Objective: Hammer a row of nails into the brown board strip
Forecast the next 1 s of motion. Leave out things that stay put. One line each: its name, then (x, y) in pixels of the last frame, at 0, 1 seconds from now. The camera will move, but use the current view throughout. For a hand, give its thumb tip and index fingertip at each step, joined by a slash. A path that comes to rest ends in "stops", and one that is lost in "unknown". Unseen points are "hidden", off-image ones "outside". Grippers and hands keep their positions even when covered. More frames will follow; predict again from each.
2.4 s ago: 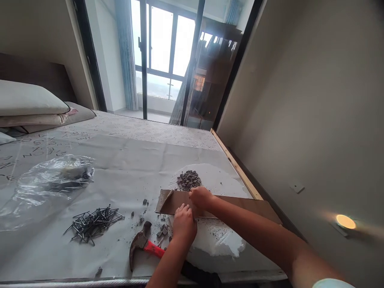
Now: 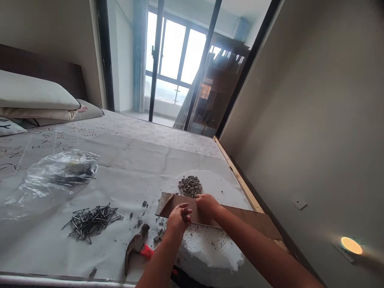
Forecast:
right hand: (199, 206)/(200, 206) (199, 196)/(199, 198)

